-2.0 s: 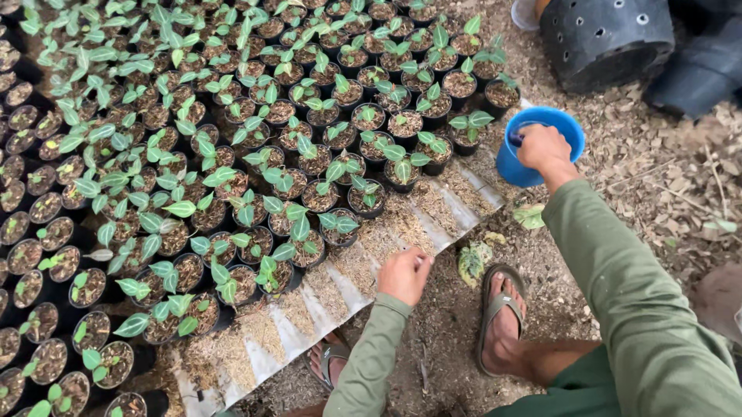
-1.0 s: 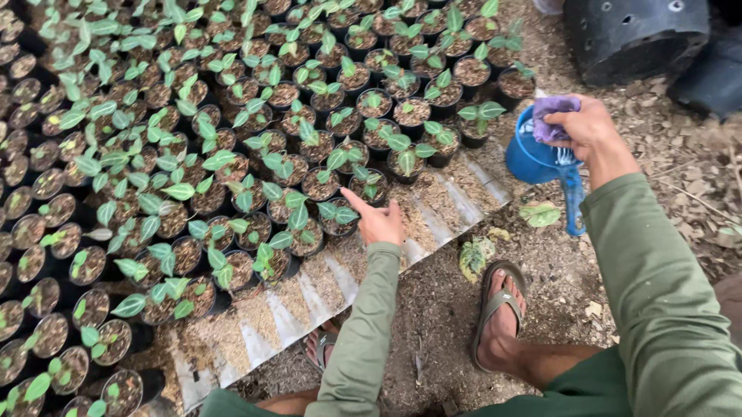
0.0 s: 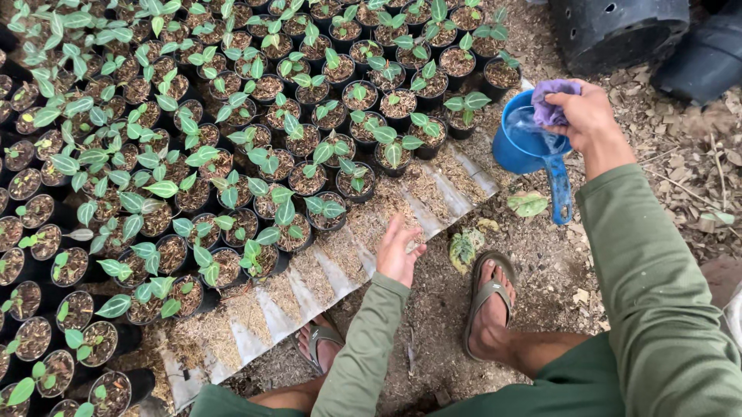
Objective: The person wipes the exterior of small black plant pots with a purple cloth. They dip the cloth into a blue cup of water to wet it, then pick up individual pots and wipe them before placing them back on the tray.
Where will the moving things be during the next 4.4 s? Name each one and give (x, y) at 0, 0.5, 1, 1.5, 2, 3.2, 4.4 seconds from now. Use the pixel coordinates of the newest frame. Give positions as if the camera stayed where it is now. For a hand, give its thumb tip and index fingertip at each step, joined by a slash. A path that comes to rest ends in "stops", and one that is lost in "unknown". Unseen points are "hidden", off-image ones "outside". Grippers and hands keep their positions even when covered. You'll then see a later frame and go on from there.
purple cloth: (552, 102) (551, 102) (546, 104) (551, 114) (530, 119) (483, 110) (383, 197)
small black pot with seedling: (355, 183) (355, 183) (355, 183) (357, 182) (382, 195) (352, 184) (349, 181)
left hand: (411, 231)/(398, 213) (394, 215)/(345, 197) (380, 195)/(323, 189) (379, 192)/(336, 184) (405, 209)/(359, 189) (370, 196)/(335, 154) (373, 203)/(332, 151)
right hand: (546, 94)/(546, 84) (547, 94)/(544, 85) (545, 95)/(543, 87) (538, 108)/(537, 104) (521, 114)/(517, 112) (488, 116)/(465, 83) (386, 200)/(377, 189)

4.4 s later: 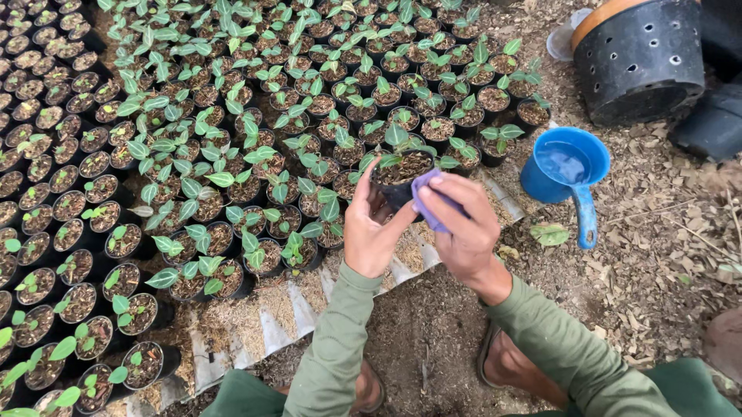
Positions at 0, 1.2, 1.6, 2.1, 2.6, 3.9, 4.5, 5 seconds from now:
purple cloth: (429, 199) (430, 209) (432, 211) (452, 206) (452, 211) (475, 193) (462, 202) (462, 206)
left hand: (415, 206)/(381, 159) (410, 212)/(377, 154) (399, 204)/(375, 154) (409, 210)/(376, 151) (416, 217)/(376, 154) (418, 214)/(375, 157) (426, 218)/(375, 162) (420, 216)/(375, 157)
right hand: (430, 203)/(426, 190) (423, 211)/(419, 198) (421, 213)/(423, 203) (444, 199)/(443, 189) (440, 204)/(444, 188) (469, 179)/(466, 169) (452, 194)/(453, 179) (457, 199)/(453, 182)

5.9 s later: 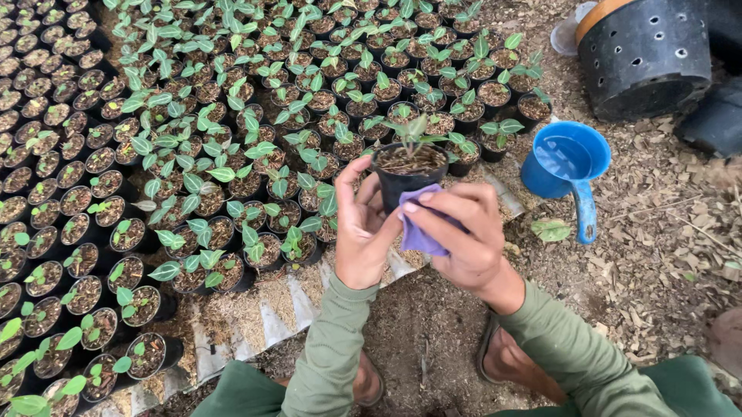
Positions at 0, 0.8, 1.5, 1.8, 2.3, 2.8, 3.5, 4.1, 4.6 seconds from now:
purple cloth: (422, 224) (462, 201) (476, 181) (468, 196) (465, 203) (474, 195) (439, 212) (434, 211) (424, 221)
small black pot with seedling: (410, 174) (405, 183) (407, 177) (412, 179) (415, 180) (413, 186) (390, 179) (379, 184) (385, 181)
left hand: (408, 211)/(368, 154) (397, 211)/(365, 153) (413, 216)/(360, 163) (420, 217)/(368, 167) (424, 218)/(373, 171) (413, 220)/(371, 167) (399, 217)/(349, 169) (375, 218)/(336, 164) (390, 222)/(343, 171)
right hand: (422, 223)/(417, 205) (453, 193)/(455, 175) (478, 176)/(470, 156) (462, 190)/(464, 169) (455, 193)/(459, 178) (473, 187)/(462, 171) (427, 206)/(428, 190) (419, 203)/(425, 188) (406, 218)/(419, 197)

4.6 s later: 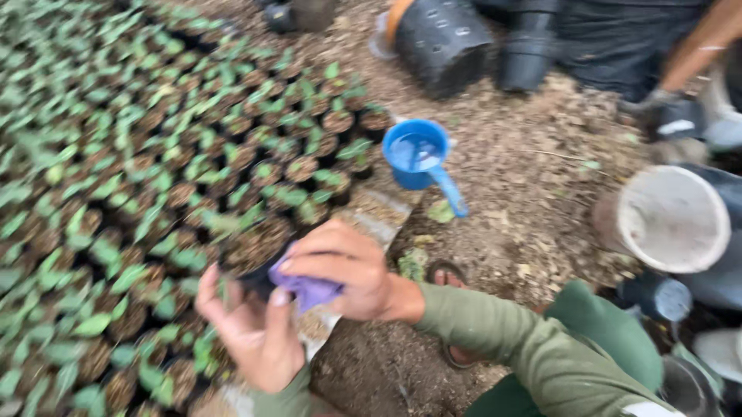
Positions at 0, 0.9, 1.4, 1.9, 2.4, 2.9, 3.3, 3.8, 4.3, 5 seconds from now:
purple cloth: (306, 284) (325, 294) (337, 284) (353, 254) (314, 308) (340, 259) (340, 246) (346, 259) (326, 307) (317, 293)
small black pot with seedling: (262, 257) (296, 246) (294, 247) (298, 256) (264, 254) (302, 250) (291, 252) (293, 254) (248, 261) (299, 247)
left hand: (285, 293)/(215, 268) (313, 280)/(248, 249) (312, 281)/(246, 250) (278, 291)/(252, 246) (262, 280)/(220, 251) (316, 279)/(258, 241) (306, 277)/(244, 246) (298, 286)/(250, 244) (250, 293)/(205, 262) (324, 272)/(254, 255)
right hand: (290, 288)/(286, 267) (321, 285)/(309, 276) (328, 273)/(321, 261) (333, 239)/(330, 231) (317, 307)/(297, 299) (335, 246)/(324, 235) (327, 242)/(317, 230) (329, 248)/(321, 238) (328, 298)/(298, 294) (339, 296)/(296, 277)

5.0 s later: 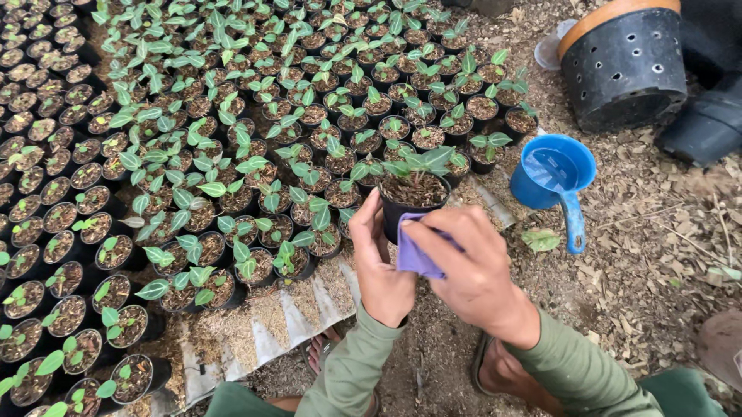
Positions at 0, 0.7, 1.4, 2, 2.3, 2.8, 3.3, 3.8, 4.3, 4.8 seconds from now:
purple cloth: (419, 249) (465, 225) (424, 247) (460, 236) (471, 225) (467, 199) (464, 217) (447, 214) (419, 220) (440, 212)
small black pot with seedling: (414, 203) (411, 205) (407, 199) (410, 209) (413, 214) (404, 206) (402, 199) (409, 198) (393, 203) (389, 199)
left hand: (423, 235)/(374, 190) (420, 236)/(367, 184) (409, 232)/(362, 187) (409, 239)/(375, 185) (399, 241)/(375, 191) (426, 228)/(366, 183) (428, 224)/(389, 191) (346, 170)/(336, 153) (217, 299)/(237, 288) (287, 387)/(317, 376)
right hand: (433, 263)/(413, 225) (465, 222)/(460, 196) (425, 250)/(412, 227) (446, 226)/(447, 209) (467, 215)/(458, 201) (466, 191)/(457, 163) (454, 184)/(448, 190) (437, 190)/(434, 189) (413, 200)/(417, 198) (437, 192)/(441, 196)

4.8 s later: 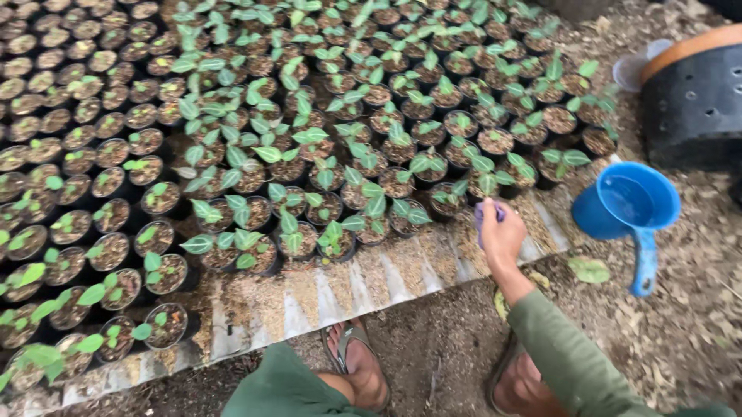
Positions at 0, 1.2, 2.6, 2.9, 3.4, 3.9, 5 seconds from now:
purple cloth: (485, 220) (449, 223) (442, 245) (445, 242) (442, 255) hidden (436, 248)
left hand: (302, 362)/(330, 357) (221, 385)/(273, 358) outside/(243, 396) (229, 412)/(284, 386) (281, 311)/(303, 312) (317, 266)/(322, 256) (492, 352)/(463, 384)
right hand: (487, 199)/(489, 204) (455, 196)/(442, 204) (436, 225)/(430, 234) (439, 222)/(434, 228) (428, 248)/(425, 246) (380, 312)/(389, 315) (437, 222)/(433, 227)

